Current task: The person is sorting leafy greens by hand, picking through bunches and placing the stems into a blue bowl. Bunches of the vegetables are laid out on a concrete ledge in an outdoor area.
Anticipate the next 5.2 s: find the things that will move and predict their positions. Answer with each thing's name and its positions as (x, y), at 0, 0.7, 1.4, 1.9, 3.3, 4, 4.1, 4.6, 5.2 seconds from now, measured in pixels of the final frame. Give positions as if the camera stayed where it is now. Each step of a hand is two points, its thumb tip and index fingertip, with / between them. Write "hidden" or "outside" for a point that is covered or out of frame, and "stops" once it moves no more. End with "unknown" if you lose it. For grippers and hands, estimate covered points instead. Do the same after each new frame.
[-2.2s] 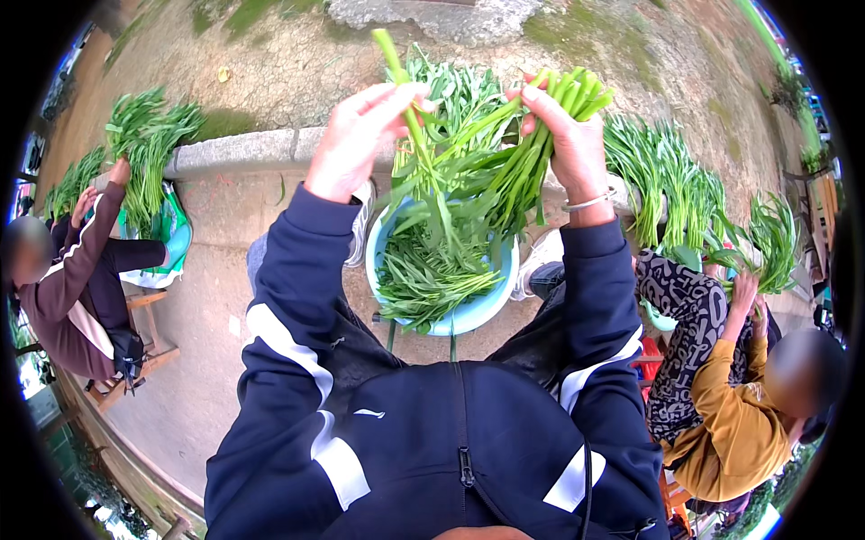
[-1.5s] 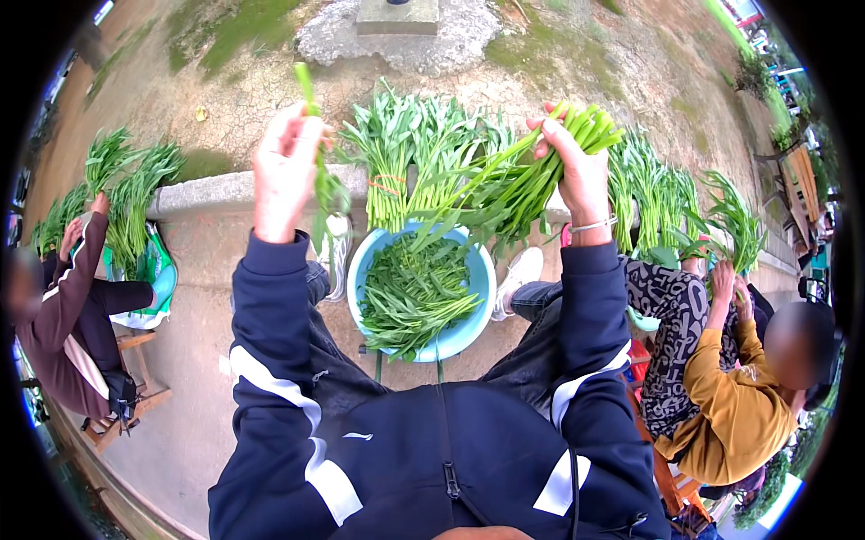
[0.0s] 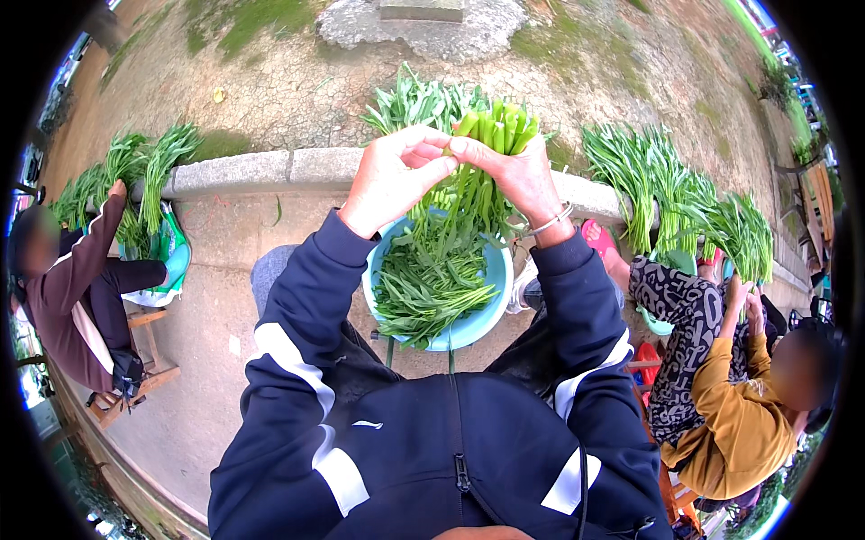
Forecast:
bunch of water spinach: (484, 175) (502, 180) (482, 193) (444, 196) (440, 187) (375, 163) (371, 153) (331, 176) (309, 193)
left hand: (454, 164)/(452, 146) (439, 151)/(439, 128) (504, 223)/(504, 193) (478, 186)/(482, 168) (458, 204)/(461, 164) (411, 161)/(405, 145) (395, 134)/(386, 122) (287, 98)/(307, 88) (249, 180)/(263, 153)
right hand: (458, 144)/(461, 127) (517, 116)/(508, 109) (494, 127)/(481, 113) (496, 132)/(477, 115) (440, 176)/(465, 120) (460, 275)/(446, 251) (468, 263)/(454, 246) (520, 169)/(504, 171) (487, 182)/(471, 183)

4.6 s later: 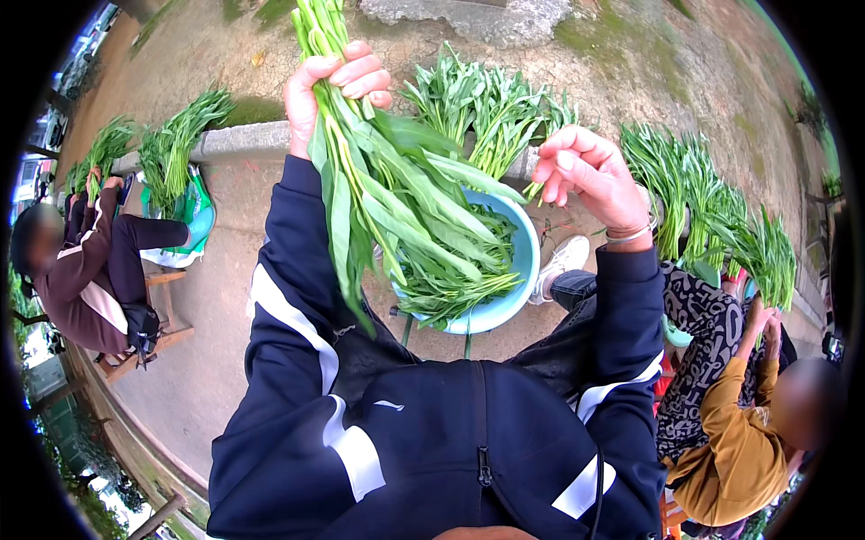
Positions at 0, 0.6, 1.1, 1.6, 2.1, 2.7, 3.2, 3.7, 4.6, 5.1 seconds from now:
bunch of water spinach: (365, 142) (341, 154) (397, 135) (451, 145) (461, 152) (430, 149) (437, 148) (453, 156) (471, 168) (464, 158)
left hand: (325, 61)/(346, 53) (279, 136)/(296, 110) (407, 85)/(411, 74) (474, 93)/(469, 91) (450, 97)/(488, 91) (451, 85)/(454, 92) (467, 101)/(462, 94) (493, 134)/(491, 113) (500, 136)/(512, 116) (491, 123)/(496, 104)
right hand: (559, 153)/(543, 153) (525, 162)/(508, 162) (531, 114)/(515, 93) (437, 181)/(456, 130) (475, 207)/(452, 172) (487, 169)/(480, 123) (468, 164)/(475, 144) (485, 128)/(499, 113) (525, 104)/(527, 93) (525, 109)/(517, 100)

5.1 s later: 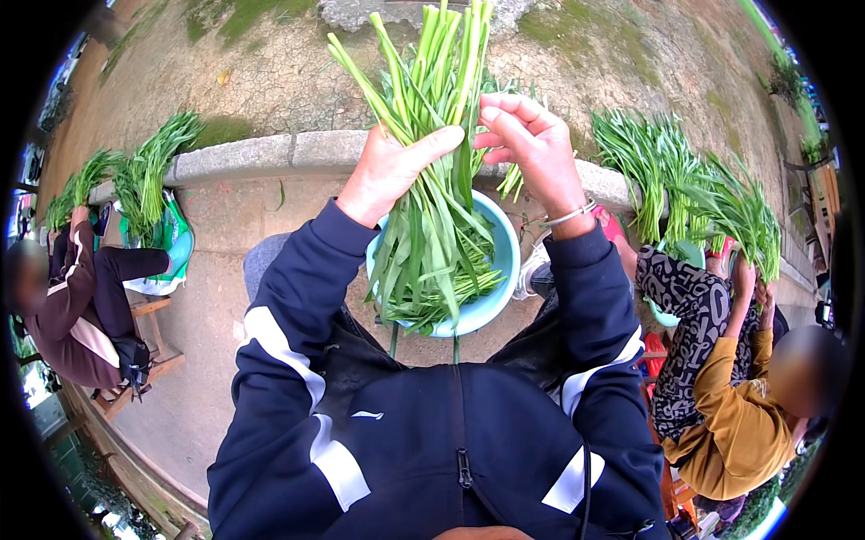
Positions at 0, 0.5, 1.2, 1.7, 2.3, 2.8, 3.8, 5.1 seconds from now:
bunch of water spinach: (430, 169) (422, 163) (406, 162) (392, 161) (361, 165) (410, 182) (444, 245) (501, 118)
left hand: (454, 131)/(458, 110) (456, 140)/(453, 111) (436, 127)/(434, 107) (412, 118)/(408, 99) (379, 120)/(374, 103) (427, 166)/(438, 134) (442, 234)/(448, 189) (400, 120)/(390, 100)
right hand: (489, 113)/(480, 104) (482, 126)/(478, 124) (480, 151)/(469, 137) (473, 161)/(467, 162) (455, 230)/(439, 226) (474, 206)/(454, 178) (492, 226)/(495, 213) (508, 169)/(553, 167)

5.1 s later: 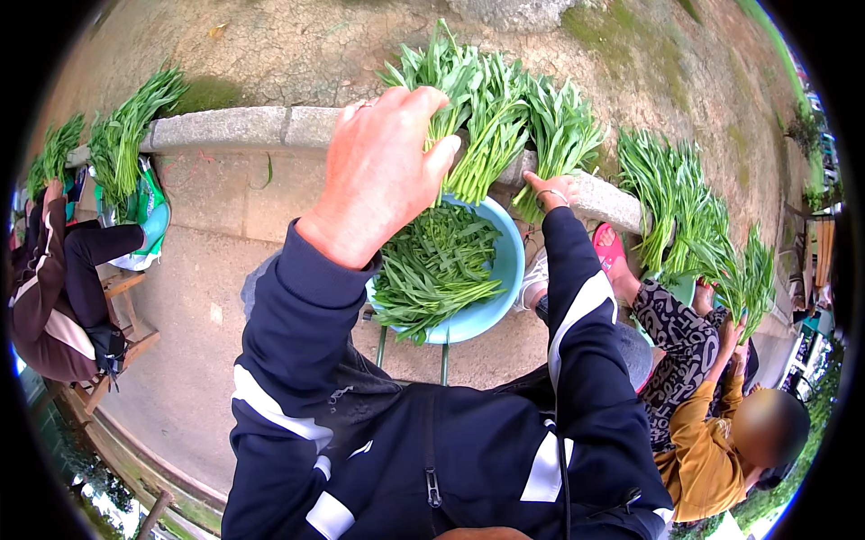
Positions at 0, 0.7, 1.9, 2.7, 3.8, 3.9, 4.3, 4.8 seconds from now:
bunch of water spinach: hidden hidden (508, 126) (514, 129) (547, 121) (555, 118) (493, 204) (485, 286)
left hand: (452, 141)/(441, 108) (449, 133)/(438, 104) (439, 125)/(427, 98) (448, 128)/(437, 99) (431, 118)/(419, 92) (430, 116)/(419, 87) (491, 225)/(563, 206) (500, 281)/(540, 268)
right hand: (526, 175)/(573, 179) (532, 170)/(582, 169) (494, 145)/(503, 148) (493, 146)/(500, 150) (542, 98)/(536, 101) (553, 95)/(546, 98) (499, 253)/(491, 231) (500, 308)/(478, 292)

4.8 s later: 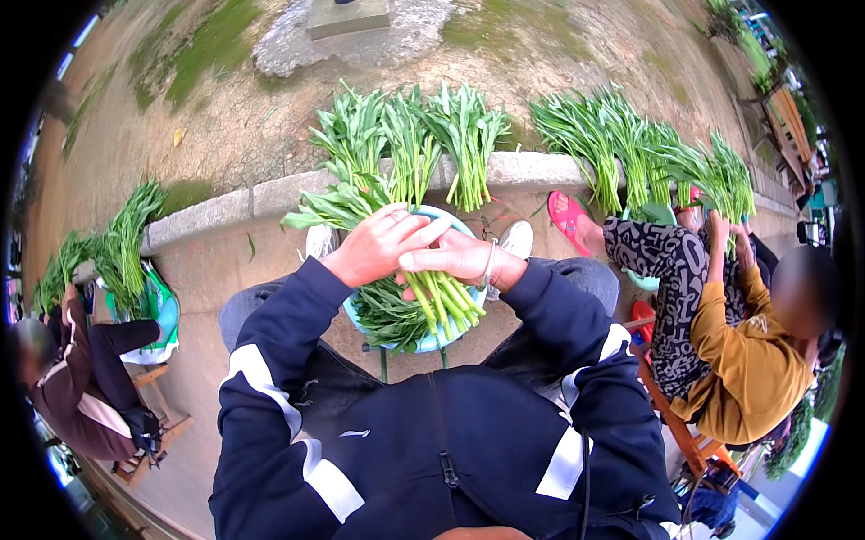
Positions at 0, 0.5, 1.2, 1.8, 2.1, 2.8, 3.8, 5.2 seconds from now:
bunch of water spinach: (399, 250) (388, 211) (416, 222) (411, 216) (403, 208) (379, 203) (370, 197) (322, 189)
left hand: (418, 247)/(442, 222) (417, 212)/(412, 191) (428, 256)/(460, 210) (442, 221)/(447, 199) (431, 211)/(435, 193) (412, 182)/(416, 165) (395, 167)/(393, 157) (322, 137)/(343, 134)
right hand: (406, 257)/(396, 258) (509, 114)/(473, 126) (415, 145)/(404, 116) (442, 121)/(418, 109) (437, 131)/(438, 105) (419, 148)/(422, 109) (436, 125)/(432, 112) (449, 191)/(440, 176)

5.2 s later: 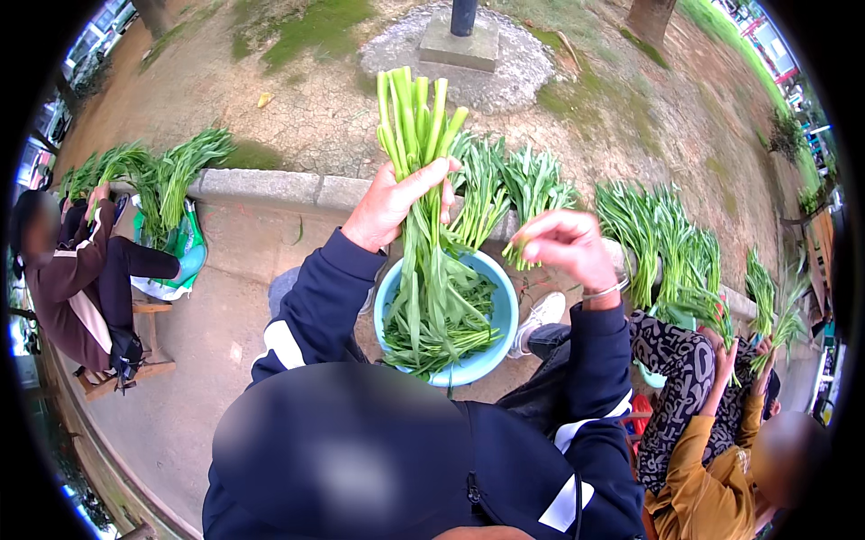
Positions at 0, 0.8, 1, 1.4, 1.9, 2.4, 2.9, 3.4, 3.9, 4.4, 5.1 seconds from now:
bunch of water spinach: (423, 209) (465, 233) (467, 239) (461, 237) (454, 234) (443, 219) (452, 218) (456, 220) (468, 231) (470, 232) (460, 229)
single water spinach stalk: hidden hidden hidden (494, 233) (506, 248) (538, 238) (546, 227) (567, 225) (521, 232) (535, 224) (535, 225)
left hand: (442, 165)/(456, 168) (492, 214)/(502, 205) (494, 226)/(503, 215) (488, 228)/(497, 210) (473, 219)/(498, 213) (474, 201)/(478, 201) (480, 211)/(485, 208) (483, 214)/(486, 211) (495, 220)/(501, 211) (485, 218)/(506, 199) (491, 210)/(491, 192)
right hand: (530, 250)/(526, 234) (511, 191)/(505, 168) (514, 193)/(504, 172) (518, 193)/(506, 180) (535, 184)/(516, 171) (586, 175)/(572, 162) (578, 178)/(576, 168) (562, 180)/(555, 177) (507, 187)/(500, 189) (517, 185)/(511, 188) (514, 181)/(517, 174)

